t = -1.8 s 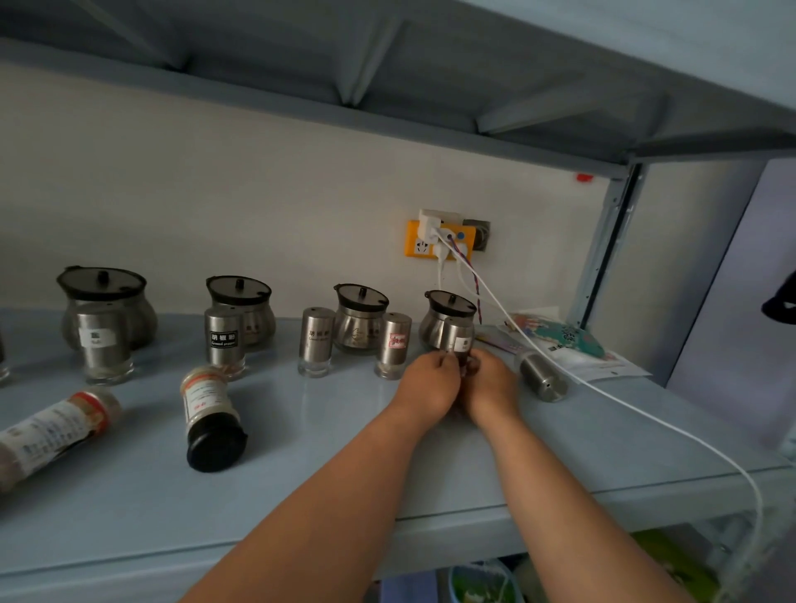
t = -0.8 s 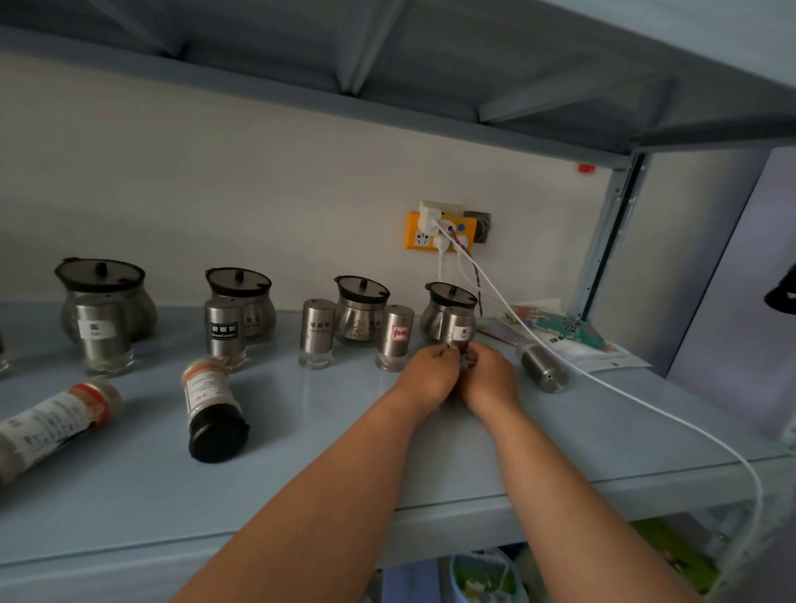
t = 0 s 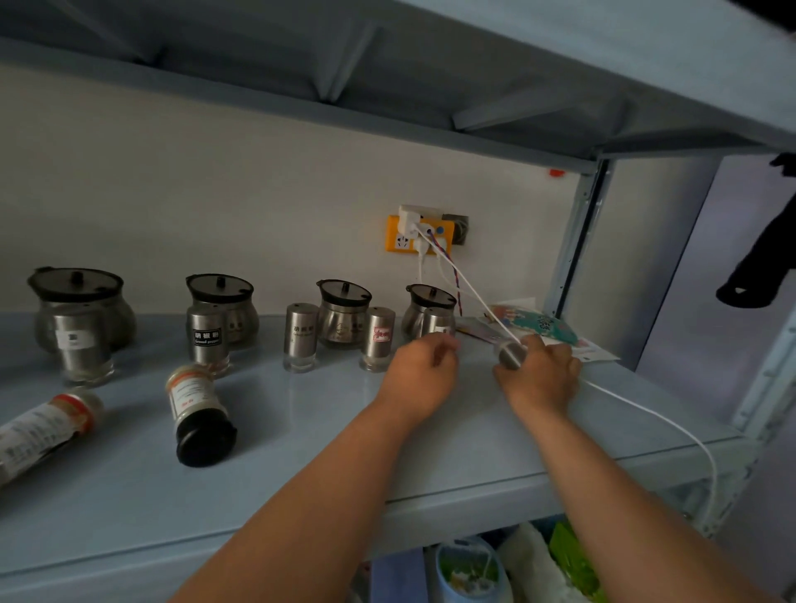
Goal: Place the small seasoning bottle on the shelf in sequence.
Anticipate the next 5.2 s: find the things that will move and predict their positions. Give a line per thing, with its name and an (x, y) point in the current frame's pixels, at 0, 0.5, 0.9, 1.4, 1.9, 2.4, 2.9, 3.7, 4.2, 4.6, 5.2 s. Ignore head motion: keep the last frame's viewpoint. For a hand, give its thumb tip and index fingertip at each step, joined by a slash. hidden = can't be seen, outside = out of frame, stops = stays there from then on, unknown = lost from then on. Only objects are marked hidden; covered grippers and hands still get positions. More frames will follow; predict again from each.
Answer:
steel shaker with printed characters: (514, 357) (520, 349) (495, 330) (446, 319) (435, 304) (442, 305) (468, 303) (492, 327) stops
left hand: (449, 346)/(459, 339) (458, 355)/(471, 344) (478, 368)/(469, 319) (467, 347)/(441, 313) (448, 322)/(439, 312) (446, 324)/(438, 308) (462, 321)/(462, 305) (515, 335)/(521, 344) (497, 340)/(511, 348) (505, 339)/(514, 347) (496, 343)/(505, 343)
right hand: (501, 366)/(524, 345) (494, 353)/(510, 348) (472, 329)/(487, 314) (467, 313)/(489, 290) (452, 323)/(451, 305) (429, 342)/(457, 303) (450, 335)/(477, 303) (494, 348)/(487, 349) (489, 348)/(490, 343) (492, 349)/(499, 345) (502, 352)/(508, 344)

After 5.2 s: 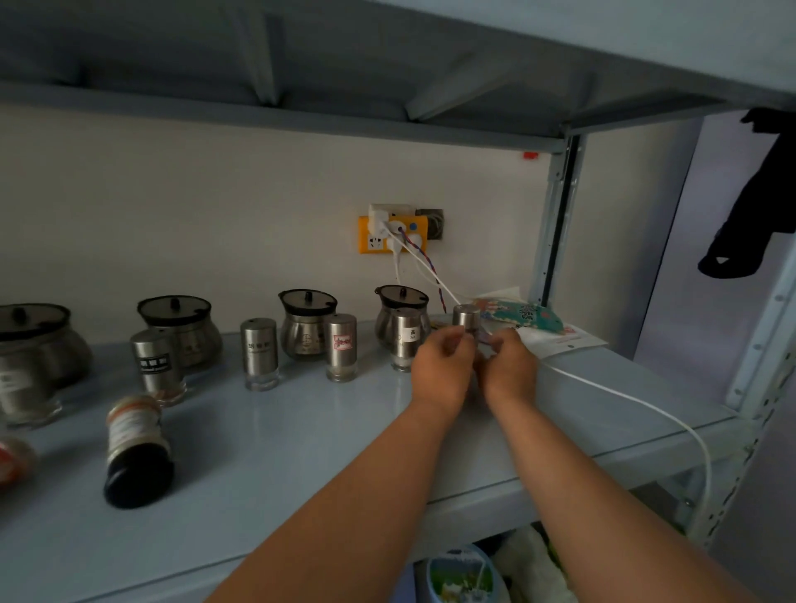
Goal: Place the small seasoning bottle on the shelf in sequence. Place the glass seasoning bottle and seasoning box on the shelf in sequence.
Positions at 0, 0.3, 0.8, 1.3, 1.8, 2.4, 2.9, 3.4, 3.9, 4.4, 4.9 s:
black pepper bottle with red-trimmed label: (10, 463) (10, 463) (10, 463) (10, 463) outside outside outside outside outside outside outside
left hand: (466, 340)/(476, 339) (445, 349)/(456, 349) (119, 383)/(129, 357) outside outside outside outside outside outside outside outside
right hand: (476, 349)/(482, 340) (459, 347)/(453, 343) (173, 377)/(173, 355) outside outside outside outside outside outside outside outside

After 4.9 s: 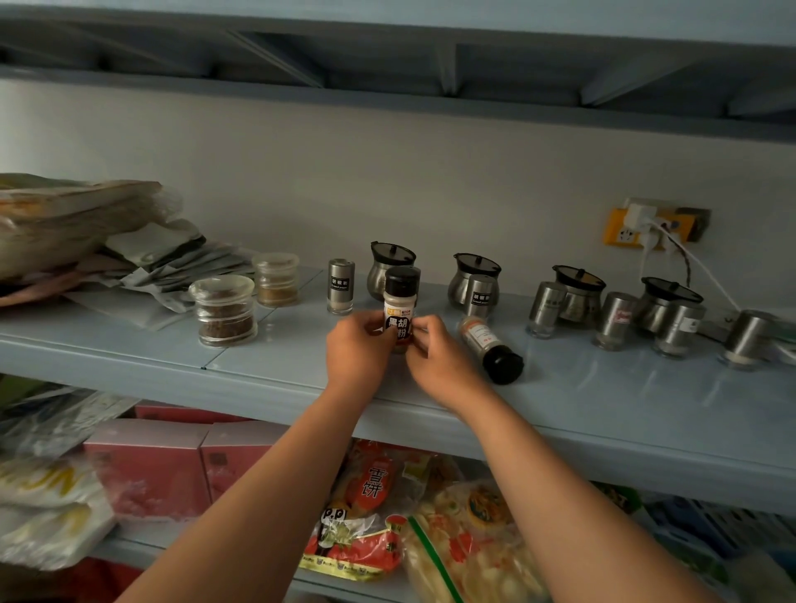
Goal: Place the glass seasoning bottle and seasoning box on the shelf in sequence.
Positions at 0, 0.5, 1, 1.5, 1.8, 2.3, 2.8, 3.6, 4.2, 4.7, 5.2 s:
white pepper bottle with orange-trimmed label: (490, 351) (490, 351) (490, 351) (501, 345) (510, 335) (518, 307) (515, 299) (500, 294) (490, 315) (489, 321) (488, 322)
left hand: (394, 326)/(392, 310) (407, 309)/(397, 305) (471, 332)/(481, 292) (471, 348)/(482, 317) (485, 354)/(485, 313) (501, 337)/(489, 306) (503, 327)/(494, 311) (486, 319)/(484, 307) (480, 343)/(479, 319) (478, 349)/(472, 326) (478, 346)/(471, 323)
right hand: (409, 343)/(408, 316) (416, 322)/(415, 314) (480, 343)/(502, 309) (477, 361)/(501, 334) (490, 349)/(508, 334) (506, 322)/(548, 280) (513, 319)/(552, 271) (497, 328)/(512, 292) (488, 344)/(494, 328) (486, 351)/(497, 336) (490, 351)/(500, 332)

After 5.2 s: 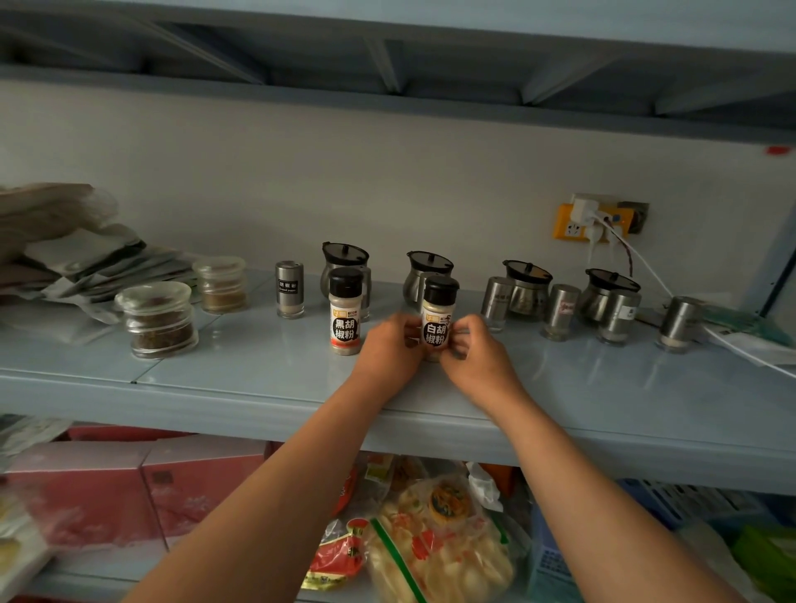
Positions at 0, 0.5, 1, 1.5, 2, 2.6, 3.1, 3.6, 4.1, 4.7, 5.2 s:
clear jar of dark brown spice: (158, 320) (158, 320) (158, 320) (166, 311) (168, 319) (188, 310) (286, 313) (449, 320) (542, 337) stops
left hand: (427, 343)/(421, 321) (418, 331)/(413, 331) (212, 305)/(203, 291) (159, 330)/(105, 287) (175, 340)/(133, 287) (201, 340)/(159, 280) (285, 343)/(264, 276) (441, 341)/(425, 287) (549, 347)/(518, 299) (538, 347)/(517, 304) (529, 337)/(505, 298)
right hand: (439, 347)/(448, 328) (427, 323)/(426, 332) (236, 337)/(250, 297) (142, 341)/(173, 274) (152, 361)/(170, 282) (180, 352)/(191, 274) (269, 347)/(294, 275) (439, 344)/(470, 284) (530, 352)/(556, 305) (538, 350)/(548, 308) (526, 355)/(547, 304)

